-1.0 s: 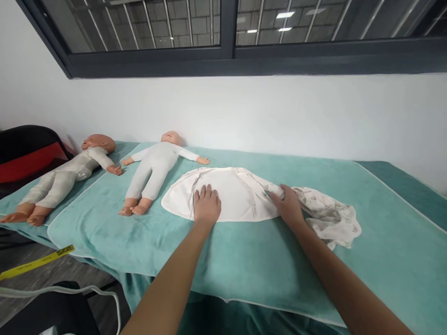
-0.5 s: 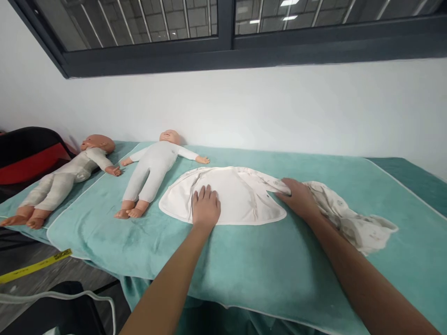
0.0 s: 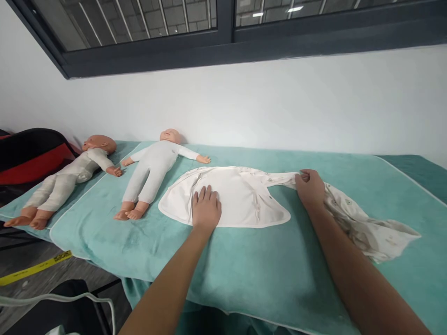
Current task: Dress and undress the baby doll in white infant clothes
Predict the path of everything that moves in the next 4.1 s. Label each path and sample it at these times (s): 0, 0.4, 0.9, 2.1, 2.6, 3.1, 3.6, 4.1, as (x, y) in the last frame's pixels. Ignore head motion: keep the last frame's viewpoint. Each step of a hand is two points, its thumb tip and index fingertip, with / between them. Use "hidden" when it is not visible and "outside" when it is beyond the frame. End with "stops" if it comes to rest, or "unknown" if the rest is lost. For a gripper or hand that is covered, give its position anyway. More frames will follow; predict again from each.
left hand: (217, 201)/(216, 196) (216, 201)/(217, 196) (216, 202)/(217, 196) (216, 202)/(217, 197) (198, 200)/(205, 193) (173, 188)/(174, 188) (179, 190)/(177, 193) (171, 182)/(178, 175)
right hand: (298, 176)/(300, 172) (293, 180)/(295, 179) (296, 182)/(295, 171) (262, 182)/(263, 174) (211, 189)/(213, 180) stops

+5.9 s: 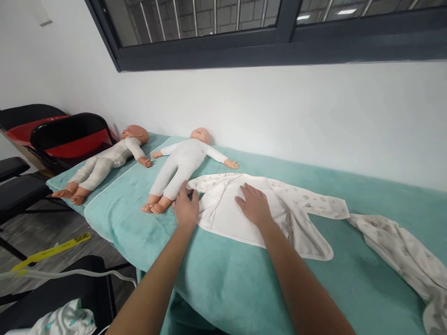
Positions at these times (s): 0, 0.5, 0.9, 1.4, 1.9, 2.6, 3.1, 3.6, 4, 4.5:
left hand: (194, 192)/(186, 182) (195, 188)/(191, 181) (196, 190)/(199, 183) (204, 192)/(206, 185) (204, 192)/(202, 187) (201, 191)/(202, 188) (200, 190)/(202, 187) (191, 189)/(195, 187) (201, 199)/(201, 199) (191, 198)/(193, 197)

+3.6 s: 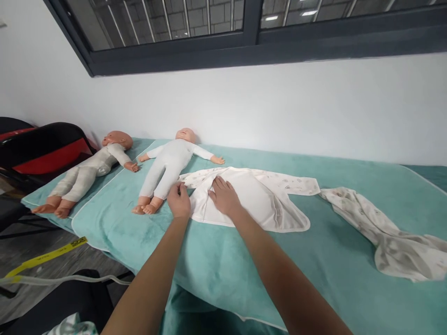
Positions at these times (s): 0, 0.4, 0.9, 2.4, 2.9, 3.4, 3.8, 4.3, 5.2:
baby doll with bright white cloth body: (173, 157) (173, 157) (173, 157) (173, 157) (180, 151) (254, 190) (255, 194) stops
white patterned long-sleeved baby shirt: (242, 198) (243, 198) (242, 200) (220, 196) (220, 196) (220, 196) (220, 196) (218, 202) (220, 206)
left hand: (181, 186)/(185, 184) (192, 194)/(192, 195) (182, 194)/(184, 193) (160, 159)/(164, 166) (165, 150)/(172, 149) (246, 195)/(241, 182) (242, 197)/(242, 192) (223, 189)/(225, 186) (196, 182)/(198, 183)
right hand: (210, 192)/(212, 182) (207, 198)/(206, 188) (198, 215)/(200, 199) unknown

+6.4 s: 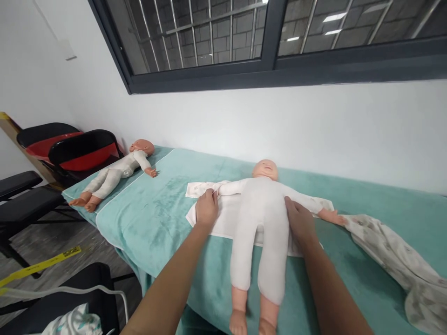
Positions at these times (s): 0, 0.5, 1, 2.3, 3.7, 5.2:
baby doll with bright white cloth body: (263, 212) (249, 207) (241, 206) (246, 205) (247, 212) (242, 210)
white patterned long-sleeved baby shirt: (226, 217) (219, 214) (211, 206) (233, 206) (239, 208) (270, 221)
left hand: (214, 194)/(214, 195) (217, 195)/(218, 195) (218, 196)/(218, 191) (238, 178)/(234, 181) (226, 243)/(229, 247) (278, 197)/(283, 194)
right hand: (285, 197)/(278, 208) (264, 203)/(266, 200) (258, 204)/(256, 196) (260, 205)/(256, 198) (262, 205)/(256, 200) (319, 200)/(321, 197)

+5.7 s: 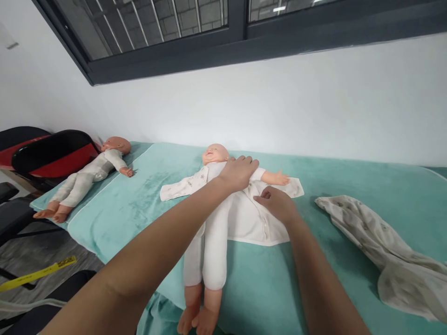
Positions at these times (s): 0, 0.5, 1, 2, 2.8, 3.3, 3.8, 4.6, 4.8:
baby doll with bright white cloth body: (212, 203) (208, 202) (207, 199) (217, 209) (217, 209) (217, 209) (217, 209) (226, 195) (228, 199)
white patterned long-sleeved baby shirt: (246, 214) hidden hidden (225, 199) (226, 202) (231, 204) (223, 203) (216, 186) (218, 187)
left hand: (243, 178)/(251, 172) (235, 175)/(245, 172) (238, 183)/(244, 176) (215, 167)/(216, 166) (222, 178)/(221, 174) (215, 175)/(209, 173) (197, 194)/(196, 195) (206, 180)/(205, 179) (200, 175)/(203, 177)

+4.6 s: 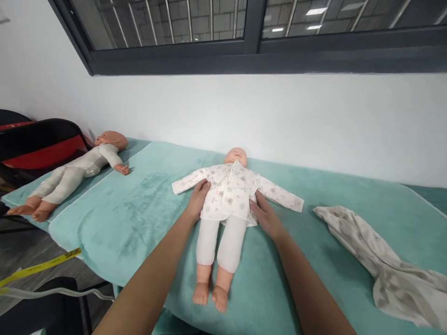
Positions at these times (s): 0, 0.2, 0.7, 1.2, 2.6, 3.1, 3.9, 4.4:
white patterned baby pants: (379, 262) (379, 262) (379, 262) (379, 262) (219, 230) (142, 334) (168, 313) (201, 278)
left hand: (211, 183)/(210, 182) (206, 178)/(208, 180) (181, 175)/(182, 175) unknown
right hand: (250, 201)/(248, 187) (257, 197)/(254, 192) (257, 203)/(256, 193) (270, 217)/(268, 209) (221, 206)/(226, 202) unknown

